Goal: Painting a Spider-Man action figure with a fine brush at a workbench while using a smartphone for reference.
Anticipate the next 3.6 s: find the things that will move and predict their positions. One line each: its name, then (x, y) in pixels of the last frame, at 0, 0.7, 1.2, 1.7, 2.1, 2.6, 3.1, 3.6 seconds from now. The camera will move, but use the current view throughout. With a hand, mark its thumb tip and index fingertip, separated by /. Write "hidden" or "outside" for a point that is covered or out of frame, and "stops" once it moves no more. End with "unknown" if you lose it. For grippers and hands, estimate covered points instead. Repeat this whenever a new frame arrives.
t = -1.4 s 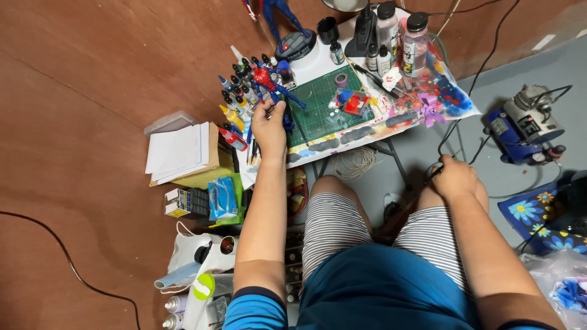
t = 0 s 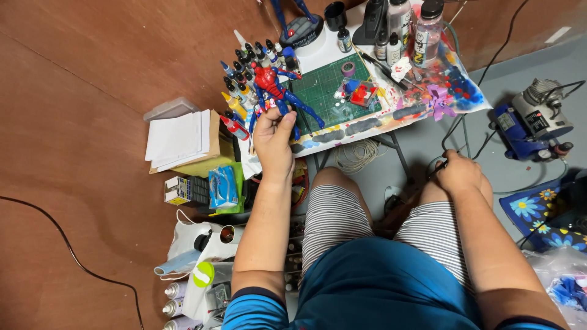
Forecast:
red and blue Spider-Man action figure: (275, 93) (281, 101) (282, 104) (283, 109) (290, 61) (315, 40) (315, 50) (315, 53)
left hand: (291, 113)/(285, 109) (288, 121)/(293, 119) (286, 122)/(293, 117) (291, 125)/(297, 119) (303, 81)/(294, 74) (318, 59)/(315, 60) (319, 67)/(316, 67) (320, 71)/(317, 71)

